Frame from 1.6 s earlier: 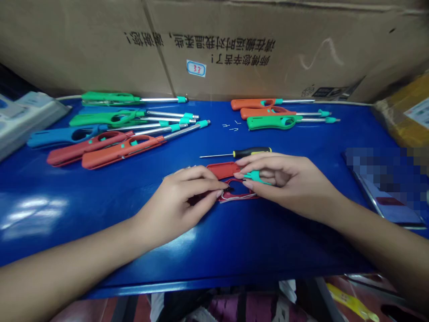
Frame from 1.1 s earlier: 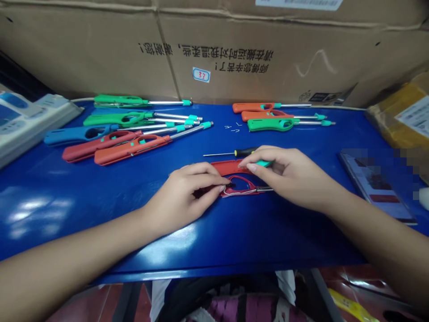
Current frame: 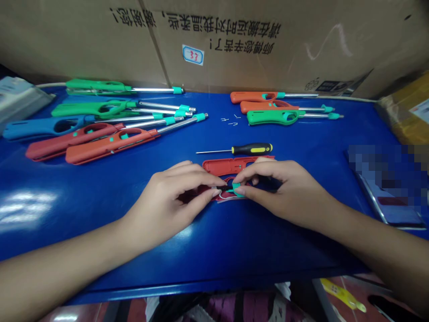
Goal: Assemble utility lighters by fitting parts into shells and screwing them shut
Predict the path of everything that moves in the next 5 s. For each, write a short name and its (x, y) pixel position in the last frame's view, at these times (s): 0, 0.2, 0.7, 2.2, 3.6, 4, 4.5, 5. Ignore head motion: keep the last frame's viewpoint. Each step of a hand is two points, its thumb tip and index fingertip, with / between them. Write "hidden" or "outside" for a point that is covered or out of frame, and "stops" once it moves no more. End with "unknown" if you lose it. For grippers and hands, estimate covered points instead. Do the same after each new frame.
left hand: (216, 192)/(226, 185) (217, 193)/(226, 188) (218, 192)/(225, 190) (218, 201)/(230, 187) stops
right hand: (239, 188)/(233, 186) (236, 189)/(230, 188) (234, 190)/(229, 188) (236, 185)/(233, 184) (249, 191)/(245, 199) (248, 193)/(247, 197) (248, 192)/(247, 198) (247, 197)/(249, 200)

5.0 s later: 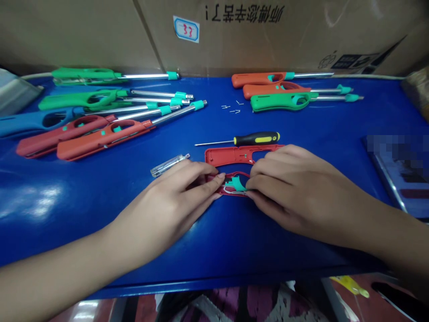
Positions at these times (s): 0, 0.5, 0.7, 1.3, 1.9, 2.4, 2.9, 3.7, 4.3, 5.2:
teal plastic trigger: (236, 183) (236, 183) (236, 183) (236, 183) (234, 186) (232, 178) (235, 173) stops
red lighter body with metal barrel: (235, 191) (235, 189) (236, 190) (234, 189) (233, 190) (232, 187) (235, 179) (237, 175) (227, 176) (231, 177)
clear fuel tank: (170, 165) (170, 165) (170, 165) (170, 165) (170, 165) hidden hidden hidden (165, 161) (197, 177)
left hand: (216, 198)/(226, 185) (217, 199)/(228, 187) (216, 198)/(229, 189) (219, 198)/(224, 186) (217, 198)/(231, 170) (218, 195)/(229, 169) (214, 189)/(226, 171) (212, 187)/(228, 179) (177, 158)/(179, 152) (208, 180)/(218, 178)
right hand: (252, 193)/(254, 195) (253, 189)/(254, 194) (252, 190)/(253, 194) (250, 187)/(252, 194) (243, 214)/(236, 183) (246, 210)/(232, 186) (257, 189)/(235, 178) (261, 171)/(259, 176) (245, 185)/(232, 182) (247, 181)/(245, 184)

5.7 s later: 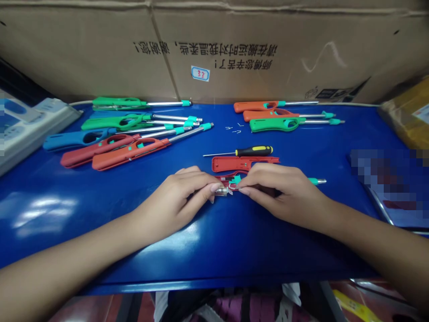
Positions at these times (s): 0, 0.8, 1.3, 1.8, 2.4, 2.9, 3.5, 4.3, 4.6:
left hand: (218, 188)/(226, 192) (224, 198)/(230, 190) (224, 198)/(232, 189) (226, 202)/(232, 189) stops
right hand: (244, 190)/(236, 190) (242, 193)/(236, 194) (242, 194)/(236, 196) (241, 195)/(237, 197) (241, 194)/(238, 199) (241, 195)/(238, 200) (241, 197)/(238, 200) (239, 199)/(240, 204) (243, 200)/(237, 200)

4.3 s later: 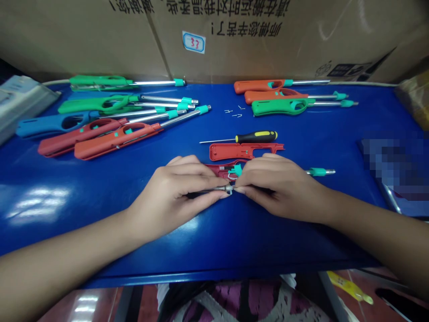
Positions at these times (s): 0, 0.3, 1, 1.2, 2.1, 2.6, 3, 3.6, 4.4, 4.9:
clear fuel tank: (210, 190) (211, 187) (215, 193) (215, 193) (211, 184) (210, 179) (207, 175) (207, 175) (204, 174) (203, 174)
left hand: (226, 199)/(232, 186) (225, 196)/(233, 182) (227, 202)/(235, 191) (228, 201)/(236, 192) (227, 190)/(230, 179) (225, 185)/(229, 173) (218, 182)/(230, 169) (216, 179)/(226, 172) (215, 175)/(221, 169) (216, 178)/(218, 172)
right hand: (240, 190)/(240, 195) (243, 191)/(237, 192) (242, 190)/(241, 197) (240, 190)/(240, 196) (241, 183)/(239, 189) (242, 179)/(239, 184) (255, 162)/(248, 165) (252, 167)/(241, 163) (245, 195)/(222, 176) (244, 190)/(222, 172)

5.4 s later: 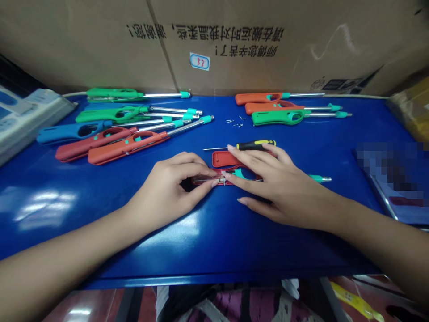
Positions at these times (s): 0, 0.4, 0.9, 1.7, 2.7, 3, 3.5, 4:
left hand: (218, 182)/(220, 179) (217, 183)/(220, 176) (217, 186)/(221, 173) (221, 186)/(224, 173) (217, 187)/(237, 181) stops
right hand: (244, 197)/(223, 179) (256, 174)/(237, 160) (264, 176)/(264, 177) (260, 177)/(267, 180) (260, 180)/(268, 179) (260, 179)/(265, 180) stops

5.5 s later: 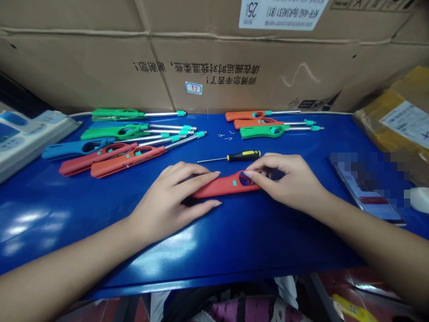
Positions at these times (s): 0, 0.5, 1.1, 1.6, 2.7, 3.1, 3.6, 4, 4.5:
red lighter body with metal barrel: hidden (227, 192) (233, 190) (231, 190) (231, 191) (231, 191) (229, 185) (227, 180) (228, 185)
red lighter cover shell: (227, 184) (223, 179) (225, 179) (225, 184) (226, 186) (227, 186) (227, 179) (224, 175) (224, 182)
left hand: (216, 200)/(220, 175) (211, 191)/(212, 175) (211, 192)/(212, 177) (213, 196)/(216, 181) (212, 198)/(216, 182) (211, 200)/(214, 183) (206, 193)/(210, 180) (204, 193)/(207, 181) (208, 199)/(213, 187)
right hand: (248, 173)/(245, 177) (250, 183)/(244, 174) (250, 186)/(256, 181) (256, 189)/(262, 188) (257, 188)/(262, 188) (256, 188)/(262, 189) (255, 182)/(262, 179) (255, 177)/(258, 171) (249, 181)/(251, 179)

